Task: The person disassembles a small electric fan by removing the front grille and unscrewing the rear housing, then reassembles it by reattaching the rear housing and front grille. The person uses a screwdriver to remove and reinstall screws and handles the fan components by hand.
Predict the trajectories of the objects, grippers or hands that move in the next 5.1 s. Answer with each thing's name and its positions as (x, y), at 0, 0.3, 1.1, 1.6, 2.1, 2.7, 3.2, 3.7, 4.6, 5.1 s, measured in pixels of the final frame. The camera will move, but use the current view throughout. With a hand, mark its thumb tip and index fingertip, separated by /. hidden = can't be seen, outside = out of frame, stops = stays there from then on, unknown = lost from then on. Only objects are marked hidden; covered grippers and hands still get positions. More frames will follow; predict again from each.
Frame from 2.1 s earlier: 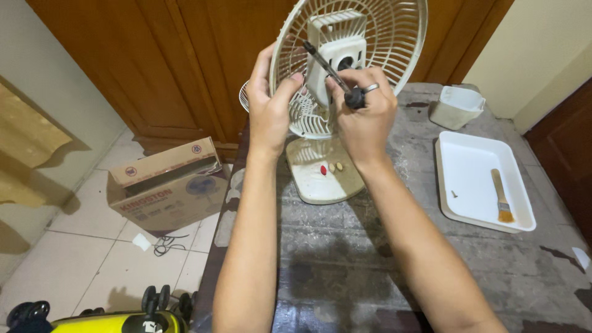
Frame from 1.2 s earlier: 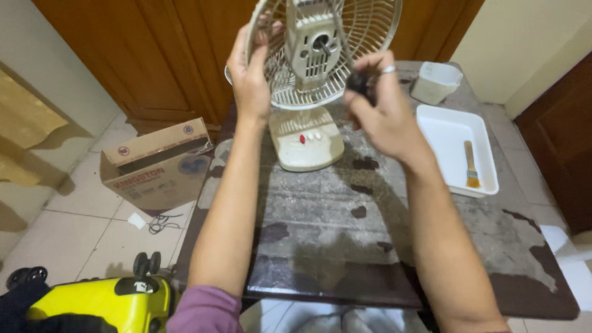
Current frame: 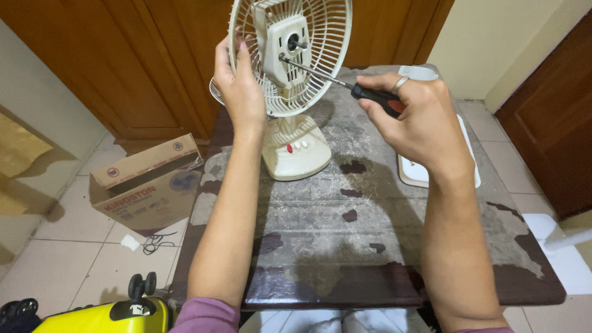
black and red screwdriver: (352, 88) (354, 86) (350, 78) (338, 88) (335, 88) (344, 82) (341, 79) (337, 82) (339, 75) (335, 84)
right hand: (361, 101)/(361, 79) (368, 95)/(366, 76) (372, 76)/(384, 69) (353, 111)/(380, 90) (352, 108)/(383, 95) (364, 101)/(390, 89) (366, 98)/(382, 84) (363, 97)/(383, 84) (370, 97)/(389, 77) (363, 96)/(371, 87)

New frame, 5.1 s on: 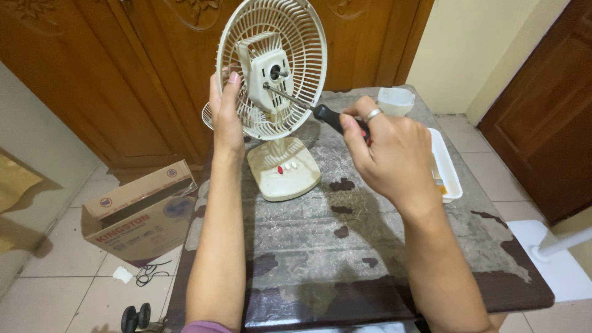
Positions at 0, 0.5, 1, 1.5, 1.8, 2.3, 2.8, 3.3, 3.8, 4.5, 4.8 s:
black and red screwdriver: (317, 111) (319, 105) (319, 104) (319, 107) (320, 104) (320, 103) stops
right hand: (342, 121)/(350, 113) (345, 116)/(366, 106) (347, 120)/(364, 104) (344, 117)/(353, 104) (348, 120)/(359, 105) (348, 113)/(359, 103) (352, 121)/(366, 104) (357, 118)/(371, 101) (353, 116)/(365, 105) (359, 114)/(374, 100) (357, 116)/(373, 99)

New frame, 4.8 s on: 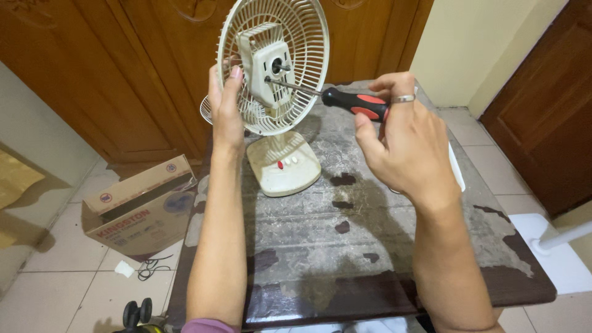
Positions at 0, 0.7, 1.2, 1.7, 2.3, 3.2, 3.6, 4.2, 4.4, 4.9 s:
black and red screwdriver: (326, 95) (322, 98) (319, 99) (323, 95) (476, 51) (420, 93) (419, 97) (406, 98) (402, 116) (382, 171)
white vented rear motor cover: (408, 92) (408, 92) (408, 92) (408, 92) (408, 92) (412, 91) (410, 93) (389, 95) (377, 116) (351, 179)
small metal mounting screw: (267, 79) (268, 78) (268, 77) (267, 76) (275, 89) (275, 89) (275, 89) (275, 89) (275, 89) hidden
left hand: (238, 72)/(240, 60) (236, 71)/(239, 58) (238, 71)/(240, 58) (235, 69)/(238, 55) (263, 85)/(241, 60) (392, 125)/(388, 103) (394, 118)/(393, 91) (382, 127)/(371, 95) (368, 150)/(358, 112) (348, 199)/(333, 159)
right hand: (359, 110)/(376, 92) (353, 106)/(363, 99) (343, 115)/(359, 102) (350, 111)/(363, 96) (472, 65)/(469, 50) (418, 104)/(420, 98) (415, 105)/(418, 97) (398, 107)/(403, 110) (389, 131)/(393, 133) (371, 184)/(370, 184)

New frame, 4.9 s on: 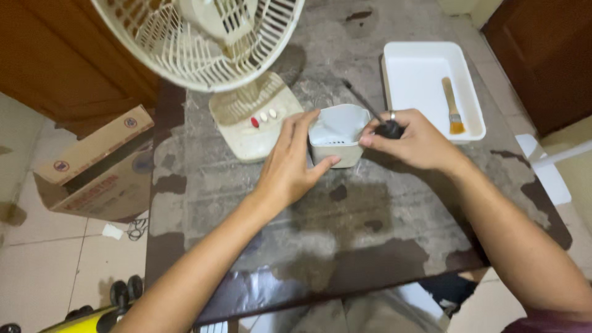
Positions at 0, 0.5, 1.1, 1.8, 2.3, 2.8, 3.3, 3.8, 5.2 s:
white table fan: (227, 51) (227, 51) (227, 51) (227, 51) (227, 51) (227, 51) (227, 51) (227, 51) (193, 7)
black and red screwdriver: (379, 119) (350, 117) (365, 114) stops
white vented rear motor cover: (338, 135) (325, 144) (325, 128) stops
left hand: (334, 162)/(313, 110) (321, 178)/(295, 124) (343, 150)/(302, 42) outside unknown
right hand: (364, 139)/(363, 137) (360, 138)/(355, 111) (573, 99)/outside unknown

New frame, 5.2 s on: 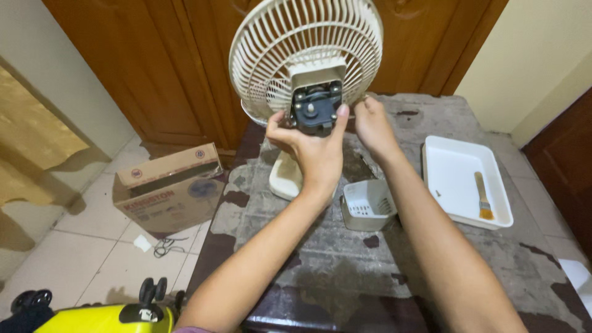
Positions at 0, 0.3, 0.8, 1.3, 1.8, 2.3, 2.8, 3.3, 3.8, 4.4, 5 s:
white table fan: (310, 97) (307, 106) (307, 108) (318, 102) (316, 94) (316, 94) (312, 98) (310, 96) (319, 113) (324, 119) (318, 115)
white vented rear motor cover: (367, 204) (363, 201) (373, 194) (388, 162) (355, 133) (345, 114) (351, 98) (344, 95) (337, 86) (326, 90) (329, 101)
left hand: (346, 108)/(283, 109) (335, 153)/(280, 127) (324, 150)/(309, 134) (331, 156)/(308, 137) (365, 179)/(320, 119) (343, 158)/(314, 111) (292, 75)/(281, 56) (301, 74)/(295, 62) (362, 49)/outside (321, 109)/(317, 79) (342, 114)/(330, 74)
right hand: (355, 97)/(343, 99) (359, 203)/(363, 150) (396, 212)/(391, 161) (428, 143)/(378, 132) (395, 132)/(364, 120) (347, 139)/(370, 106) (339, 120)/(397, 72) (334, 110)/(396, 68) (322, 119)/(379, 72) (432, 202)/(432, 194) (435, 205)/(433, 202)

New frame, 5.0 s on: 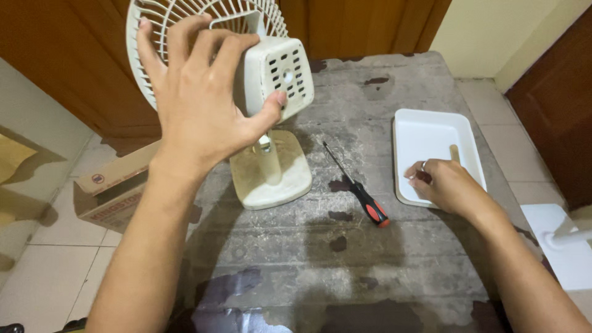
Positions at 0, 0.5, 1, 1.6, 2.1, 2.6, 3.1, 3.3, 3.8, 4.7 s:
white table fan: (245, 106) (243, 108) (236, 101) (236, 96) (232, 103) (234, 105) (236, 107) (236, 107) (238, 110) (232, 100)
black and red screwdriver: (358, 189) (358, 189) (358, 189) (358, 189) (358, 189) (359, 194) (414, 155) (400, 146) (410, 142) (446, 110)
small dark screw: hidden (408, 150) (282, 81) (277, 71) (277, 83) (277, 83) (278, 83) (278, 83) (284, 89) (281, 99)
left hand: (275, 102)/(249, 49) (273, 101)/(248, 47) (275, 103)/(248, 45) (282, 102)/(251, 47) (273, 86)/(242, 47) unknown
right hand: (414, 181)/(412, 177) (411, 150)/(410, 150) (305, 88)/(301, 80) (296, 84)/(300, 68) (291, 78)/(296, 49) (350, 197)/(364, 181) (425, 165)/(434, 152) (430, 159)/(437, 141) (438, 149)/(443, 136) (465, 97)/(511, 71)

